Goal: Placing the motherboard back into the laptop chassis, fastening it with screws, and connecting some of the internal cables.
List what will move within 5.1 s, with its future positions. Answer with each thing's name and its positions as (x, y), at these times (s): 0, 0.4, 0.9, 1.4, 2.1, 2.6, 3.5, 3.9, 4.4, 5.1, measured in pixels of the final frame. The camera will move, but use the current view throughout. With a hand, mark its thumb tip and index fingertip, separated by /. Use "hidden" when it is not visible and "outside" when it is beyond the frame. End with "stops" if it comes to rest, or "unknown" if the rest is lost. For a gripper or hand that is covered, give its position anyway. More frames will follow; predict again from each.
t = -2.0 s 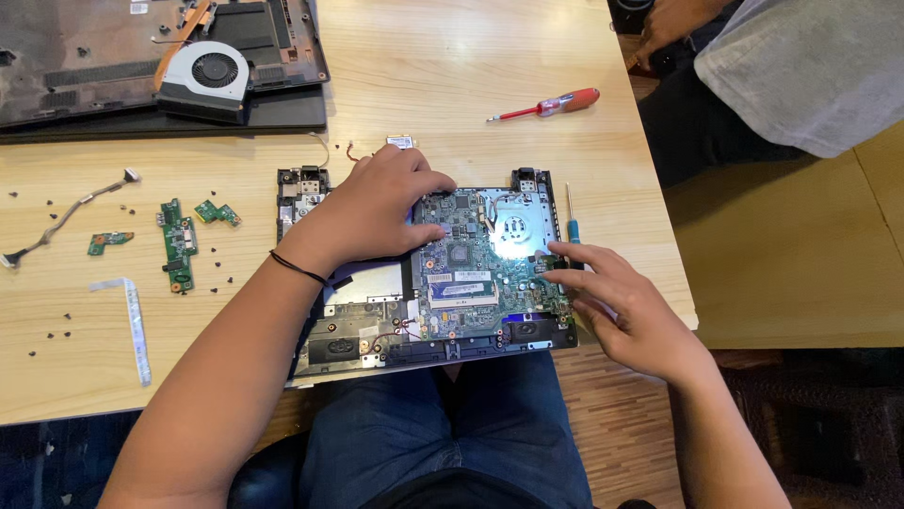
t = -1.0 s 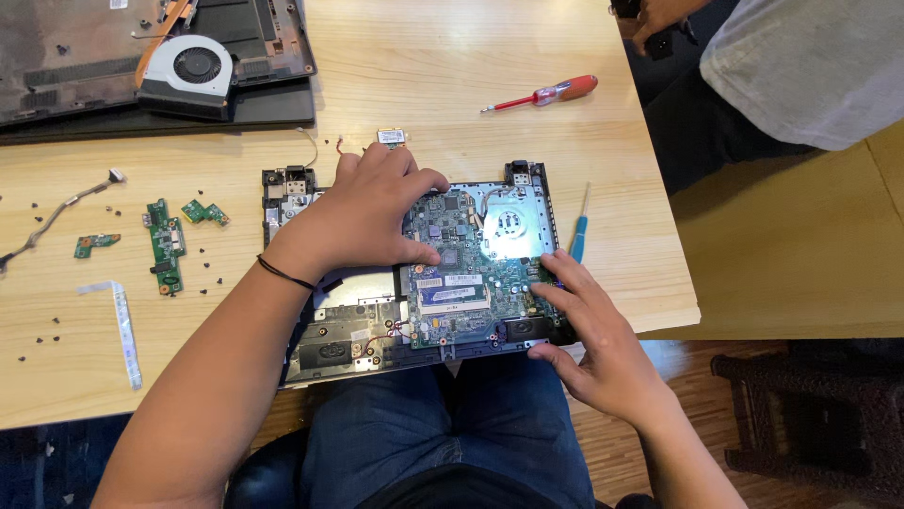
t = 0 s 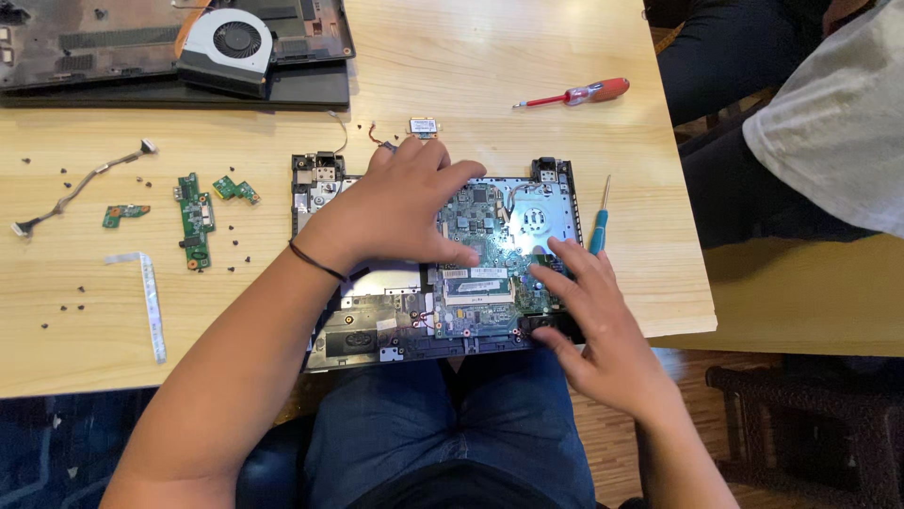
left hand: (477, 266)/(481, 175) (474, 236)/(467, 182) (476, 238)/(453, 187) (475, 234)/(451, 185) (474, 250)/(458, 190) (475, 246)/(466, 199) (475, 240)/(492, 200) (474, 240)/(484, 201) (472, 236)/(488, 202) (470, 240)/(492, 208)
right hand: (537, 330)/(530, 270) (525, 329)/(507, 276) (525, 318)/(497, 258) (519, 316)/(499, 253) (554, 316)/(526, 268) (579, 314)/(547, 274) (568, 353)/(527, 333) (539, 373)/(521, 340) (533, 374)/(522, 342) (552, 372)/(536, 342)

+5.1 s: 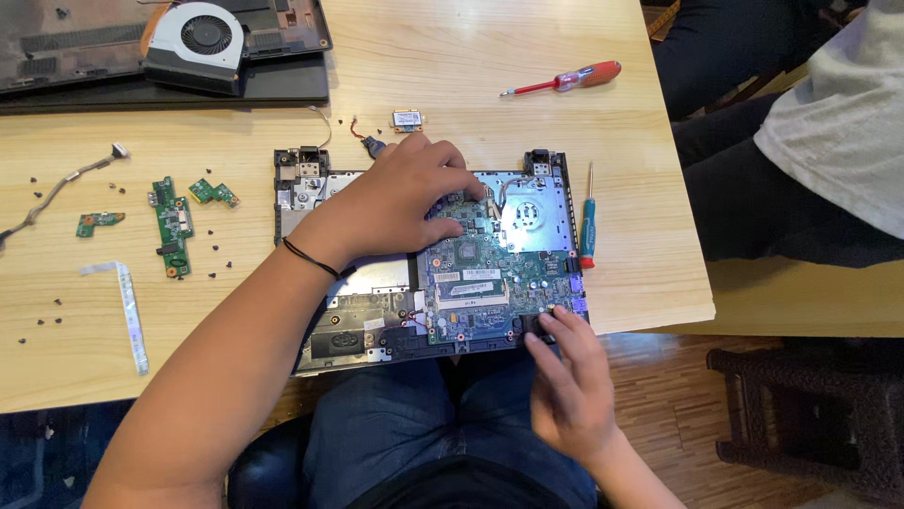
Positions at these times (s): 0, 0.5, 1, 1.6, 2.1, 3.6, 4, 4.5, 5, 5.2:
left hand: (460, 235)/(481, 202) (461, 234)/(480, 199) (463, 230)/(471, 192) (462, 231)/(472, 194) (460, 231)/(474, 193) (462, 224)/(457, 189) (458, 225)/(467, 190) (458, 226)/(475, 207) stops
right hand: (547, 369)/(529, 339) (540, 370)/(516, 339) (540, 364)/(519, 331) (542, 361)/(519, 332) (543, 362)/(517, 333) (500, 201)/(499, 201) (499, 191)/(505, 206) (508, 188)/(504, 204) (500, 195)/(505, 201) (498, 196)/(506, 202)

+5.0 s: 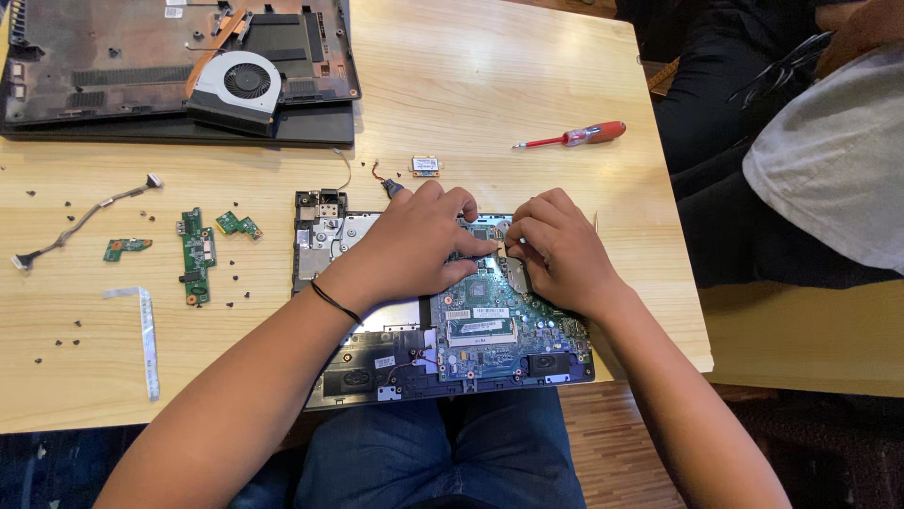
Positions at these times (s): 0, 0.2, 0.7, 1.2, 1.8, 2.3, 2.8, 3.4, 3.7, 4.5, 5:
red-handled screwdriver: (576, 137) (576, 137) (576, 137) (576, 137) (576, 137) (572, 139) (583, 117) (574, 110) (565, 106) (551, 143) (546, 145)
left hand: (471, 271)/(485, 255) (470, 271)/(486, 254) (470, 269)/(487, 253) (469, 271)/(486, 255) (469, 272)/(486, 260) (408, 166)/(422, 163) (393, 170)/(399, 171) (394, 169)/(394, 175) (406, 167)/(397, 171) (435, 149)/(421, 137) (438, 154)/(425, 142)
right hand: (509, 242)/(514, 248) (507, 243)/(515, 249) (504, 246)/(515, 248) (501, 246)/(513, 247) (501, 243)/(510, 248) (582, 148)/(582, 111) (590, 133)/(593, 114) (578, 128)/(588, 106) (574, 118)/(596, 99) (603, 147)/(598, 131) (596, 148)/(595, 132)

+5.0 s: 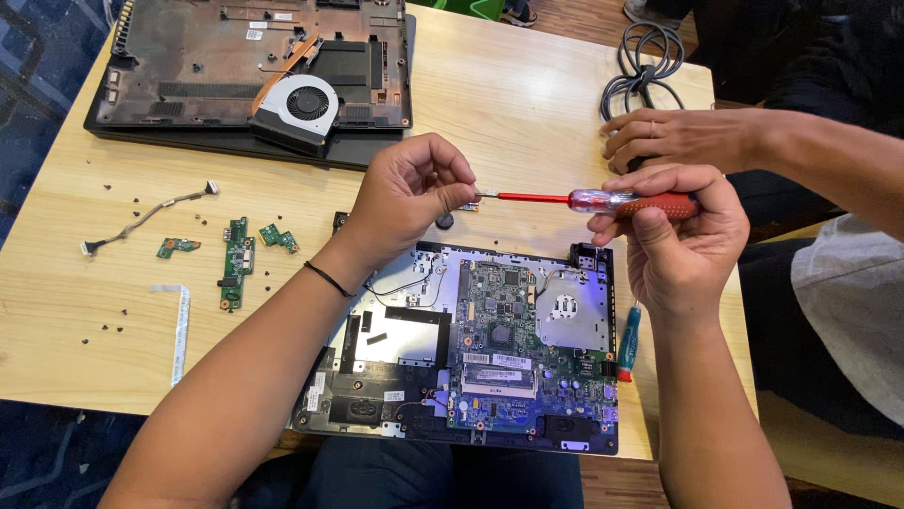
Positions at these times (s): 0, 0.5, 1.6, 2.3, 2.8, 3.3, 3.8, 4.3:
red-handled screwdriver: (590, 201) (588, 208) (613, 223) (590, 227) (590, 224) (575, 214) (607, 241) (590, 245)
tiny black screw: (477, 194) (480, 202) (536, 267) (528, 270) hidden hidden hidden hidden
left hand: (477, 193)/(465, 181) (480, 202)/(470, 190) (500, 287)/(517, 276) (500, 288)/(512, 271) (579, 275)/(582, 242) (564, 244)/(574, 230) (584, 262)/(584, 245) (574, 262)/(580, 244)
right hand: (646, 213)/(648, 192) (639, 221)/(648, 200) (634, 202)/(671, 147) (582, 228)/(631, 164) (557, 200)/(606, 226) (544, 203)/(603, 232) (546, 231)/(581, 239) (567, 270)/(554, 212)

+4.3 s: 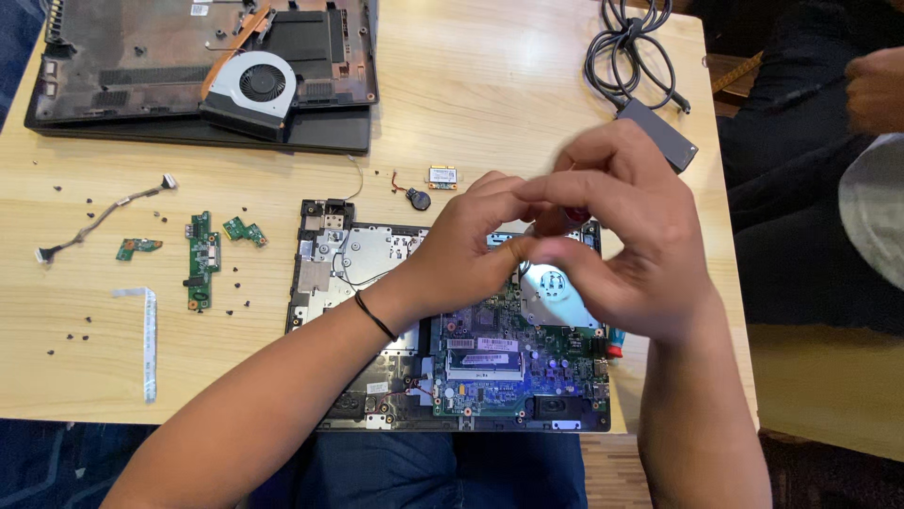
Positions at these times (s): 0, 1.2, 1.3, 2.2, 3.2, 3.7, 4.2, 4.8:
red-handled screwdriver: (557, 222) (543, 211) (543, 217) (547, 226) (582, 167) (577, 163) (608, 148) (616, 154)
left hand: (548, 240)/(557, 219) (543, 229)/(542, 208) (530, 234)/(538, 178) (545, 237)/(542, 201) (374, 183)/(388, 194) (377, 182)/(390, 189) (470, 188)/(454, 174) (474, 168)/(466, 143)
right hand: (532, 252)/(519, 187) (511, 228)/(502, 159) (536, 210)/(508, 172) (542, 225)/(517, 217) (585, 150)/(633, 100) (582, 137)/(636, 95) (652, 124)/(714, 97) (660, 145)/(737, 109)

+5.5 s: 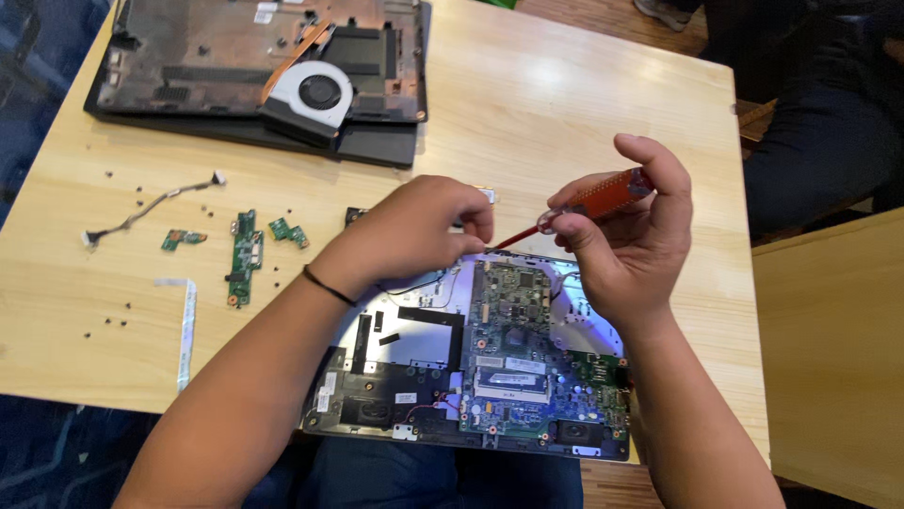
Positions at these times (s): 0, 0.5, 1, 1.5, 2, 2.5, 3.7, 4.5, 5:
red-handled screwdriver: (562, 216) (532, 225) (527, 230) (527, 222) (510, 216) (505, 219) (604, 114) (606, 126) (596, 128)
left hand: (479, 249)/(478, 246) (459, 252)/(469, 260) (458, 254)/(469, 264) (524, 243)/(510, 222) (508, 237)/(504, 219) (495, 241)/(494, 213) (464, 139)/(470, 135) (469, 147)/(471, 134) (479, 159)/(478, 147)
right hand: (555, 215)/(622, 146) (525, 231)/(577, 161) (512, 238)/(567, 166) (507, 221)/(538, 200) (523, 205)/(495, 205) (508, 215)/(492, 186) (649, 82)/(720, 60) (656, 109)/(737, 82) (636, 112)/(733, 53)

